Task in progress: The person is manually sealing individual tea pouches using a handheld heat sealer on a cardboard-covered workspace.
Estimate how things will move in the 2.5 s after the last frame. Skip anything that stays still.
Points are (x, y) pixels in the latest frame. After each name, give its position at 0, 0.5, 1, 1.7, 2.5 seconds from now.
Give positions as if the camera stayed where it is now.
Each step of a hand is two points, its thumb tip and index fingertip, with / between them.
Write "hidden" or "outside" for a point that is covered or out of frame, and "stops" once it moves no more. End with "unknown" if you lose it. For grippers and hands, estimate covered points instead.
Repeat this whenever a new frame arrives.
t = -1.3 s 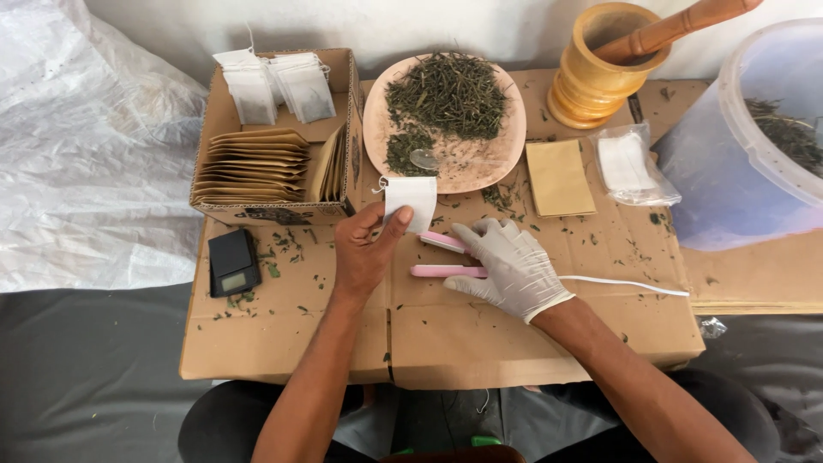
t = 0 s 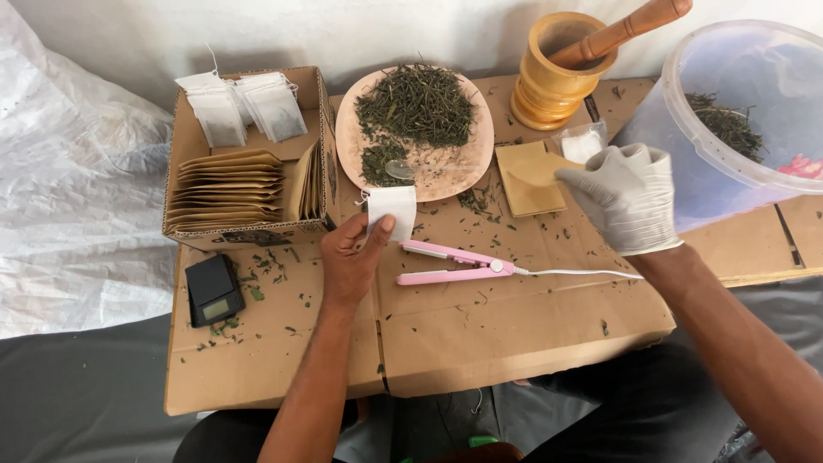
white tea bag with string: (392, 212) (403, 218) (433, 248) (448, 261) (487, 213)
brown paper pouch: (544, 168) (518, 153) (413, 260) (429, 275) (406, 242)
left hand: (390, 223)/(391, 231) (397, 231)/(403, 210) (425, 259)/(431, 249) (441, 272)/(445, 269) (406, 243)/(410, 248)
right hand: (580, 171)/(557, 178) (556, 154)/(545, 153) (451, 229)/(442, 229) (448, 255)/(421, 218) (512, 201)/(495, 197)

